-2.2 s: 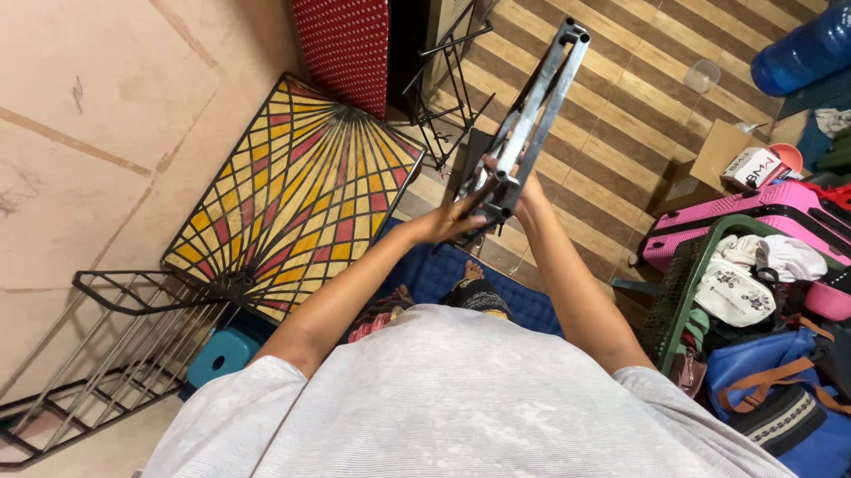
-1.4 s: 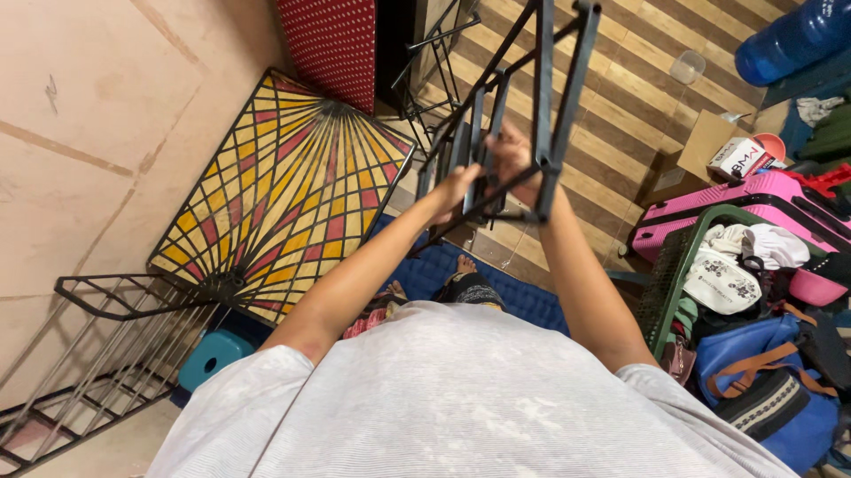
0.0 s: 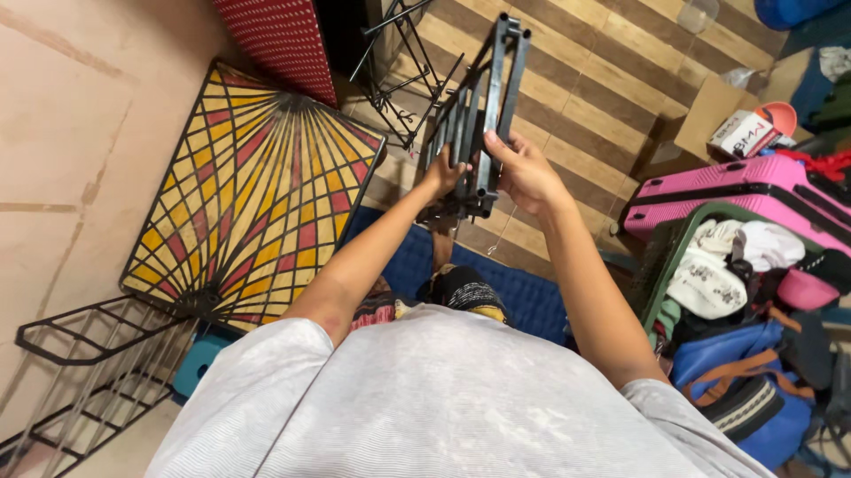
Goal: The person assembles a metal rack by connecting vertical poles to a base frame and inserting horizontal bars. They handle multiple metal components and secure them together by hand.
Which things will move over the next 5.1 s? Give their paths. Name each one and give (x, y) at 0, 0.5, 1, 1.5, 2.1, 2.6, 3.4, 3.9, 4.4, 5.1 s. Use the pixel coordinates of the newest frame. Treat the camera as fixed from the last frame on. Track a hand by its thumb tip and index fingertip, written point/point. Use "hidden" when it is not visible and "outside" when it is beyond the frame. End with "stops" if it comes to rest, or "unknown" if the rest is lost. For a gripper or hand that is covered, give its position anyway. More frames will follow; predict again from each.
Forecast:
stack of black rack side frames: (479, 122) (506, 65) (487, 23) (441, 18) (397, 16) (398, 34) (432, 16) (416, 4) outside outside
left hand: (466, 163)/(462, 145) (483, 108)/(476, 96) (435, 59)/(436, 60) (427, 57)/(420, 31) (394, 41)/(368, 9) (379, 58)/(370, 25) (411, 25)/(411, 2) (405, 14)/outside (412, 47)/(415, 35) (277, 218)/(276, 219)
right hand: (491, 134)/(483, 141) (512, 54)/(516, 33) (487, 28)/(490, 10) (425, 41)/(434, 25) (397, 37)/(417, 14) (384, 58)/(398, 40) outside (416, 7)/outside (414, 41)/(410, 39) (279, 182)/(285, 193)

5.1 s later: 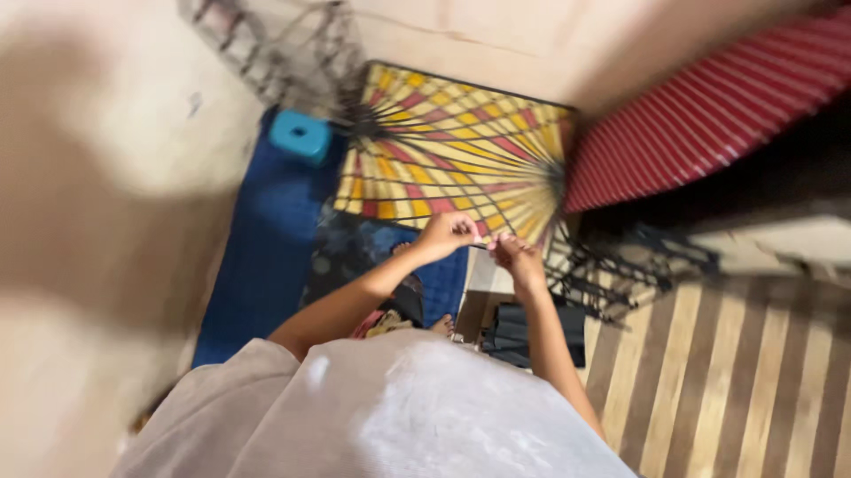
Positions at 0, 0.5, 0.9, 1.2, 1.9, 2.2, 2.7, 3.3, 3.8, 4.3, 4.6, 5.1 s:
black shoe rack with silver rods: (286, 53) (286, 53) (286, 53) (286, 53) (286, 53) (316, 44) (312, 46) (292, 20) (353, 10) (441, 86) (446, 92) (448, 118)
left hand: (476, 237)/(474, 237) (292, 164)/(293, 157) (228, 114)/(232, 109) (234, 86)/(232, 76) (208, 3)/outside outside outside outside outside outside outside (359, 50)/(355, 54)
right hand: (505, 237)/(496, 241) (380, 146)/(375, 151) (311, 93)/(309, 96) (304, 69)/(302, 74) (345, 4)/outside (335, 0)/outside (342, 9)/(357, 3) outside outside (551, 30)/(541, 23) (560, 47)/(554, 50) (535, 107)/(544, 103)

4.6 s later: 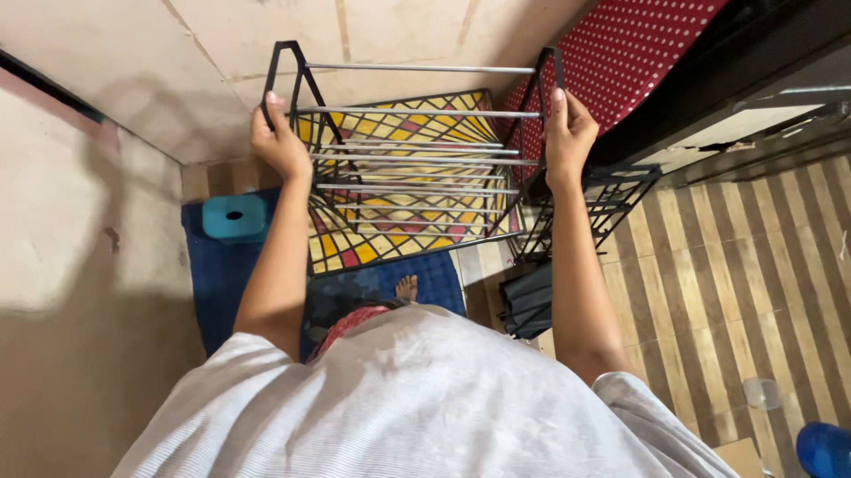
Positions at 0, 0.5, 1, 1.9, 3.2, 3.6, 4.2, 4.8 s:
black shoe rack with silver rods: (415, 153) (420, 172) (403, 177) (398, 175) (439, 168) (440, 164) (427, 168) (430, 168)
left hand: (272, 96)/(282, 100) (324, 163)/(320, 167) (472, 191)/(469, 176) (501, 201)/(503, 196) (347, 202)/(335, 186) (346, 201)/(349, 192) (334, 207)/(326, 177) (318, 161)/(329, 165)
right hand: (559, 93)/(547, 94) (528, 143)/(532, 134) (510, 189)/(514, 173) (519, 189)/(519, 172) (353, 214)/(357, 208) (347, 207)/(347, 204) (337, 203)/(347, 192) (325, 171)/(327, 167)

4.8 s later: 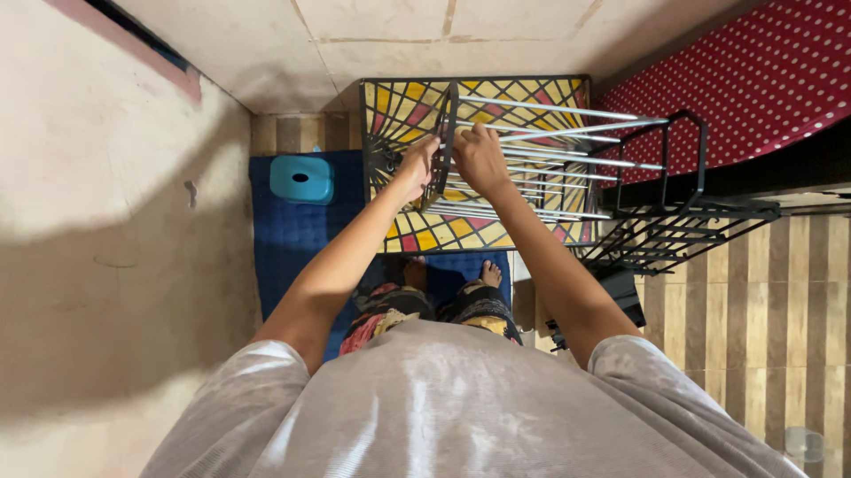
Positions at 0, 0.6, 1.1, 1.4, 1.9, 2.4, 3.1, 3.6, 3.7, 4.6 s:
black shoe rack with silver rods: (545, 162) (546, 171) (539, 186) (536, 187) (539, 187) (538, 183) (490, 167) (482, 161) (480, 162) (491, 175)
left hand: (438, 138)/(447, 143) (444, 137)/(448, 144) (445, 115)/(445, 110) (436, 112)/(437, 110) (436, 105)/(440, 106) (465, 74)/(473, 49) (580, 185)/(596, 180) (581, 186)/(606, 178) (577, 186)/(599, 181) (602, 146)/(618, 129)
right hand: (449, 152)/(452, 147) (444, 155)/(453, 149) (452, 113)/(453, 105) (445, 115)/(446, 108) (451, 128)/(442, 109) (548, 114)/(544, 129) (628, 187)/(622, 187) (605, 175)/(592, 186) (608, 176)/(595, 188) (625, 147)/(626, 132)

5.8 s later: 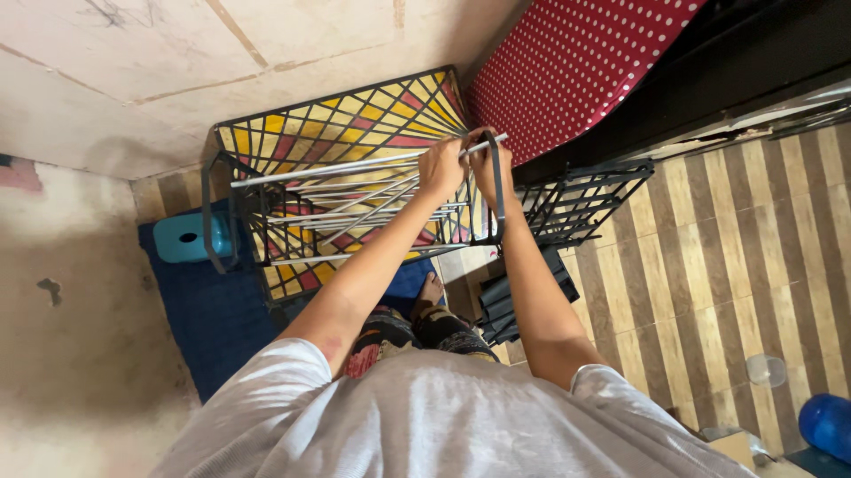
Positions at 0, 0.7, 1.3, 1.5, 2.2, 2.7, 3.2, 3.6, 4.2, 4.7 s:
black shoe rack with silver rods: (359, 212) (361, 212) (360, 203) (352, 206) (356, 204) (351, 185) stops
bunch of silver rods: (370, 163) (370, 161) (361, 163) (362, 168) (343, 155) (366, 100) (368, 144) (383, 139) (416, 202) (524, 296)
left hand: (463, 154)/(466, 146) (458, 159)/(462, 146) (452, 172)/(457, 150) (442, 178)/(455, 163) (374, 106)/(376, 89) unknown
right hand: (476, 145)/(473, 137) (475, 147)/(471, 143) (480, 153)/(479, 130) (495, 151)/(497, 126) (443, 181)/(469, 132) (350, 169)/(361, 173) (441, 212)/(399, 209) (446, 206)/(422, 207) (441, 286)/(441, 290) (513, 322)/(506, 319)

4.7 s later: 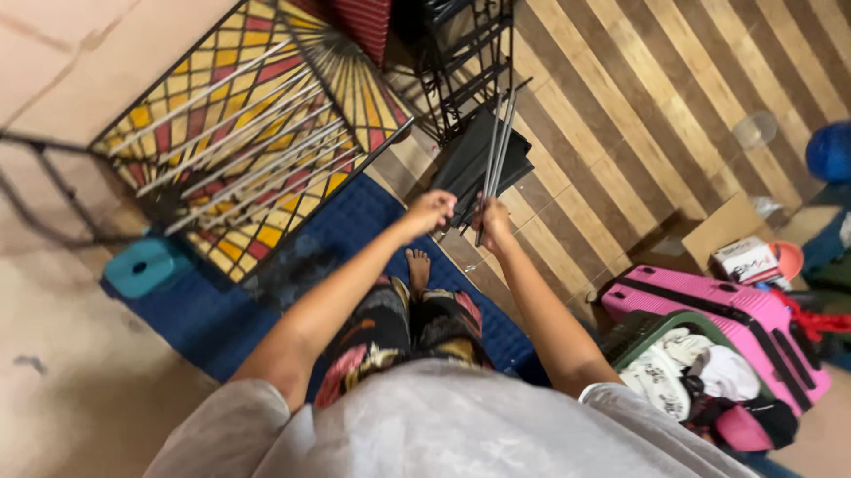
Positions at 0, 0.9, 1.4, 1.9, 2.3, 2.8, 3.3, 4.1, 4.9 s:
black shoe rack with silver rods: (233, 146) (233, 146) (233, 146) (210, 132) (230, 135) (232, 134) (242, 134) (266, 130) (276, 113)
left hand: (455, 202)/(457, 200) (463, 213)/(465, 205) (329, 129)/(316, 121) (325, 125)/(333, 115) (332, 118)/(335, 115) (323, 82)/(319, 72) (330, 77)/(329, 73) (271, 132)/(263, 115) (219, 190)/(191, 177)
right hand: (487, 193)/(479, 193) (502, 185)/(502, 186) (369, 146)/(372, 123) (331, 106)/(334, 97) (340, 103)/(344, 94) (357, 78)/(354, 79) (344, 69)/(344, 70) (400, 114)/(394, 126) (230, 192)/(227, 188)

